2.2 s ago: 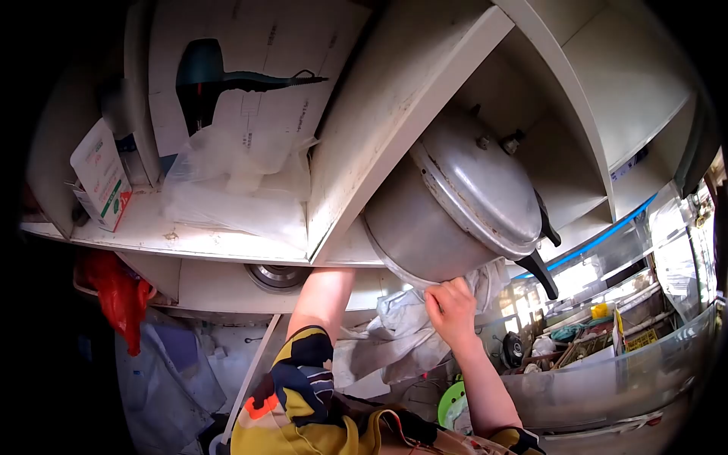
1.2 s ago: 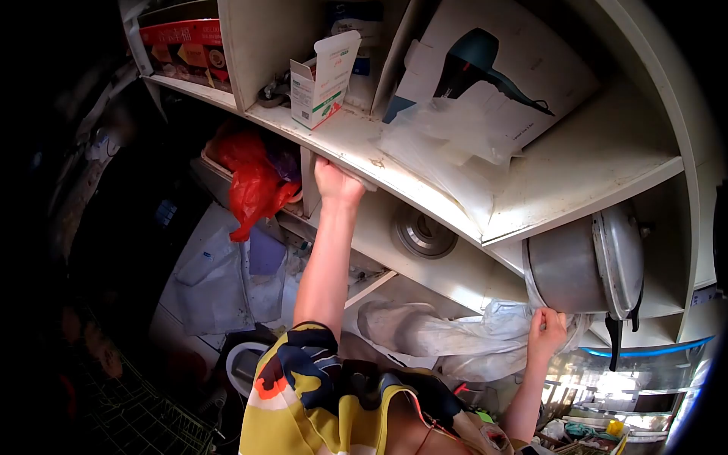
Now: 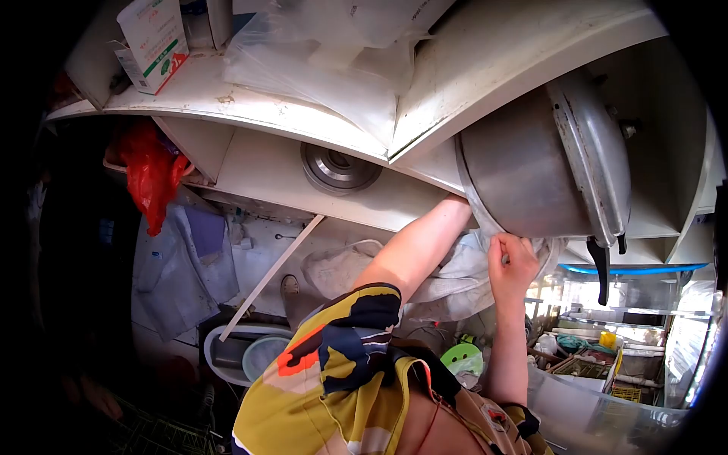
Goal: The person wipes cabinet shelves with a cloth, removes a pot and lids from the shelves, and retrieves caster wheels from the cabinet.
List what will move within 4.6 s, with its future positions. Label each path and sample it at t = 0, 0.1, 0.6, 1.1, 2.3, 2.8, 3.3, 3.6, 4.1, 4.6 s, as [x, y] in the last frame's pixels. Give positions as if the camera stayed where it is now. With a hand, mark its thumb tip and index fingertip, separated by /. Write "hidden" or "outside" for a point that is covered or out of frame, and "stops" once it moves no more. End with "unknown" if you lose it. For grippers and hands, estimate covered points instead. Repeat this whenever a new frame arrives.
white cleaning rag: hidden hidden hidden hidden [445, 190] [395, 157] [406, 195] [375, 203] [368, 215] [404, 227]
large white sheet: [455, 276] [459, 277] [455, 284] [449, 267] [448, 272] [448, 258] [444, 256] [442, 260] [438, 262] [446, 262]
left hand: [491, 150]/[488, 138] [505, 165]/[502, 151] [510, 215]/[519, 209] [505, 199]/[507, 186] [457, 200]/[452, 189] [419, 165]/[418, 155] [414, 207]/[419, 197] [390, 216]/[394, 203] [371, 235]/[380, 222] [413, 246]/[420, 238]
right hand: [496, 241]/[497, 242] [496, 240]/[497, 241] [497, 243]/[498, 242] [495, 244]/[494, 245] [490, 247]/[490, 245] [488, 244]/[490, 243] [487, 238]/[487, 237] [483, 236]/[484, 235] stops

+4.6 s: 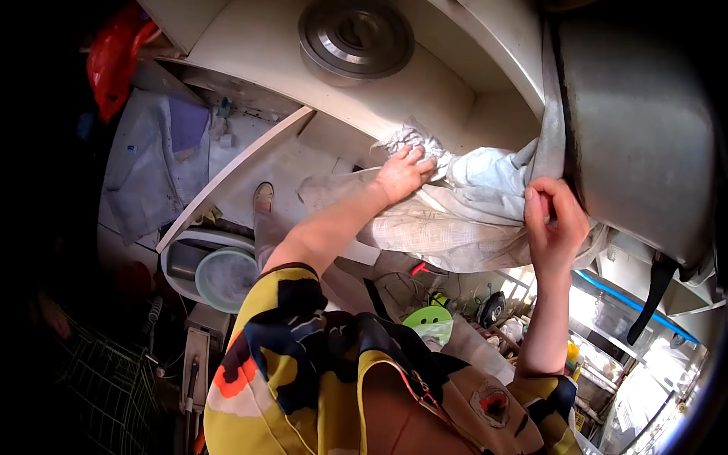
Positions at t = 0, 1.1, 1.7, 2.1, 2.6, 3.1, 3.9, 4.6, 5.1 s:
white cleaning rag: [414, 150] [276, 81] [217, 30] [218, 16] hidden hidden hidden hidden hidden
small steel pot: [350, 71] [350, 71] [350, 71] [350, 71] [350, 71] [350, 71] [350, 71] [350, 71] [361, 59]
large white sheet: [472, 210] [439, 194] [486, 189] [489, 190] [491, 193] [506, 192] [511, 198] stops
left hand: [418, 178]/[429, 170] [272, 95]/[286, 81] outside [248, 1]/outside outside outside outside outside outside
right hand: [535, 191]/[538, 191] [450, 177]/[447, 157] [369, 131]/[373, 112] [377, 136]/[378, 116] [376, 148]/[374, 130] [403, 149]/[400, 128] [408, 146]/[408, 127] [415, 94]/[423, 83] [389, 39]/[395, 38]

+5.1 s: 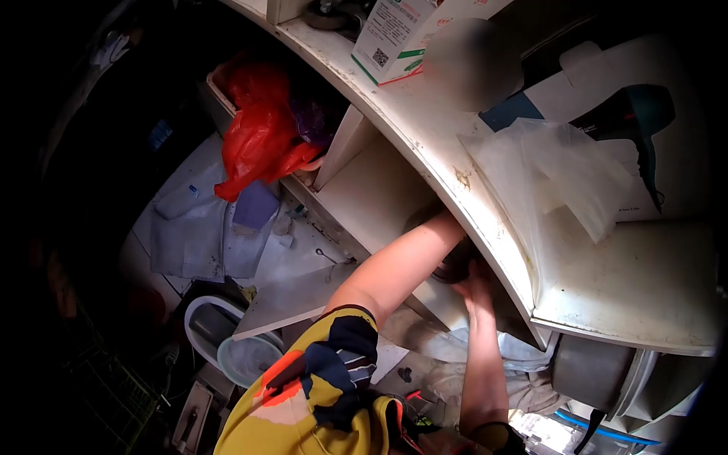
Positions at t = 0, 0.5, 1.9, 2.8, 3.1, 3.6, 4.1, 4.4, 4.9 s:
white cleaning rag: hidden [438, 210] [453, 198] [485, 275] [473, 295] [441, 266] [407, 252] [431, 263] [447, 306]
small steel pot: [444, 253] [387, 206] [383, 202] stops
round steel lid: [450, 257] [393, 197] stops
left hand: [469, 172]/[470, 163] [479, 181]/[481, 171] [471, 219]/[466, 212] [499, 286]/[504, 273] [476, 312]/[484, 304] [457, 291]/[465, 279] [415, 267]/[421, 252] [450, 283]/[456, 269] [442, 321]/[452, 318]
right hand: [473, 258]/[473, 249] [437, 229]/[435, 222] [473, 344]/[474, 329] [492, 371]/[494, 355] [493, 366]/[494, 350] [492, 374]/[491, 359] [493, 370]/[492, 355] [495, 377]/[495, 362] [488, 366]/[488, 352]

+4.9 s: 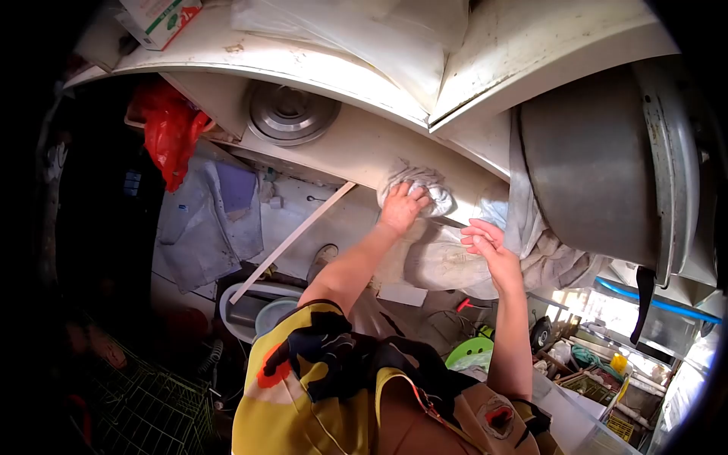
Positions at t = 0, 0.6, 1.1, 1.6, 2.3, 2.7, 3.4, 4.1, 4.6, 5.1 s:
white cleaning rag: [416, 189] [311, 216] [270, 207] [315, 223] [537, 420] [553, 426] [549, 423] [540, 369] [588, 285] [577, 248]
left hand: [418, 207]/[429, 200] [296, 170]/[321, 161] [276, 160]/[310, 144] [308, 163]/[350, 150] [474, 373]/[492, 356] [528, 364]/[526, 352] [514, 382]/[530, 363] [483, 330]/[490, 317] [480, 334]/[484, 316] [454, 355]/[450, 340]
right hand: [475, 239]/[471, 222] [391, 232]/[386, 219] [359, 222]/[362, 205] [355, 229]/[362, 218] [490, 345]/[486, 321] [510, 381]/[502, 354] [524, 367]/[523, 356] [518, 344]/[515, 339] [573, 259]/[563, 253] [544, 235]/[549, 228]

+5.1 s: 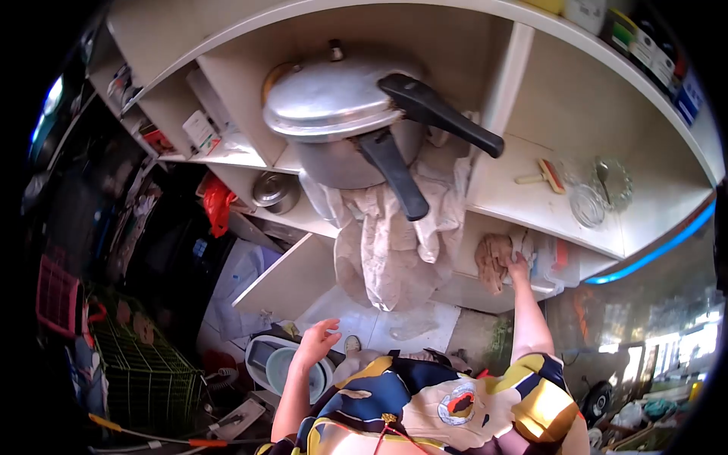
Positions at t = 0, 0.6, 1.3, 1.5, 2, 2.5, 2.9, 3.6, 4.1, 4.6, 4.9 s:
white cleaning rag: [522, 243] [511, 258] stops
round steel lid: [271, 189] [271, 189] [271, 189] [271, 189] [272, 190] [291, 173] [315, 179] [268, 185] [284, 179] [267, 185] [298, 188]
left hand: [339, 335]/[337, 321] [300, 304]/[303, 291] [263, 295]/[267, 284] [254, 291]/[255, 282] [240, 303]/[239, 297] [227, 296]/[228, 292] [227, 297]/[228, 291] [225, 304]/[225, 299] stops
right hand: [505, 256]/[516, 251] [433, 323]/[437, 319] [285, 220]/[285, 217] [274, 196]/[275, 194] [272, 189]/[278, 183] [288, 166]/[295, 159] [317, 173]/[324, 166] [273, 184]/[278, 179] [287, 176]/[292, 169] [272, 183]/[278, 178] [305, 185]/[315, 181]

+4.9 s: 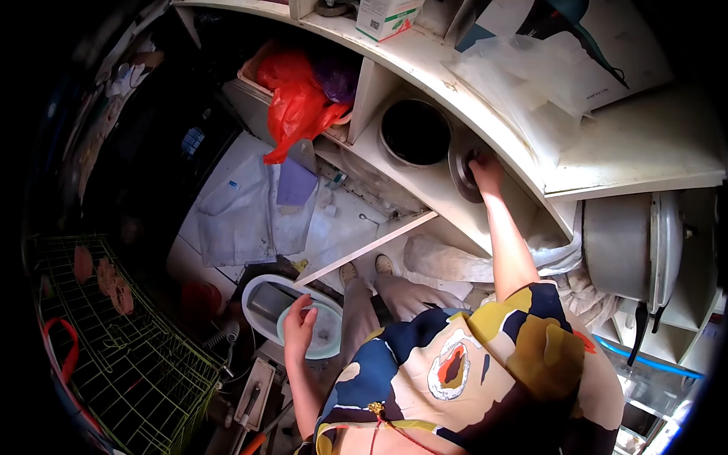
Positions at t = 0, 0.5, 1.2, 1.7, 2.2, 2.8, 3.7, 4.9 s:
round steel lid: [469, 166] [477, 194] [485, 204] [482, 213] stops
tan cloth: hidden hidden hidden hidden [563, 310] [563, 310] [565, 314] [476, 327]
left hand: [314, 310]/[307, 296] [316, 301]/[313, 285] [324, 301]/[322, 283] [344, 287]/[346, 270] [411, 322]/[417, 306] [469, 355]/[476, 343] [431, 356]/[431, 340] [483, 328]/[486, 309]
right hand: [470, 162]/[476, 158] [493, 189]/[484, 181] [498, 221]/[494, 212] [495, 238]/[495, 235] [460, 325]/[457, 320] [484, 366]/[484, 363] [582, 300]/[584, 296] [527, 339]/[521, 331]

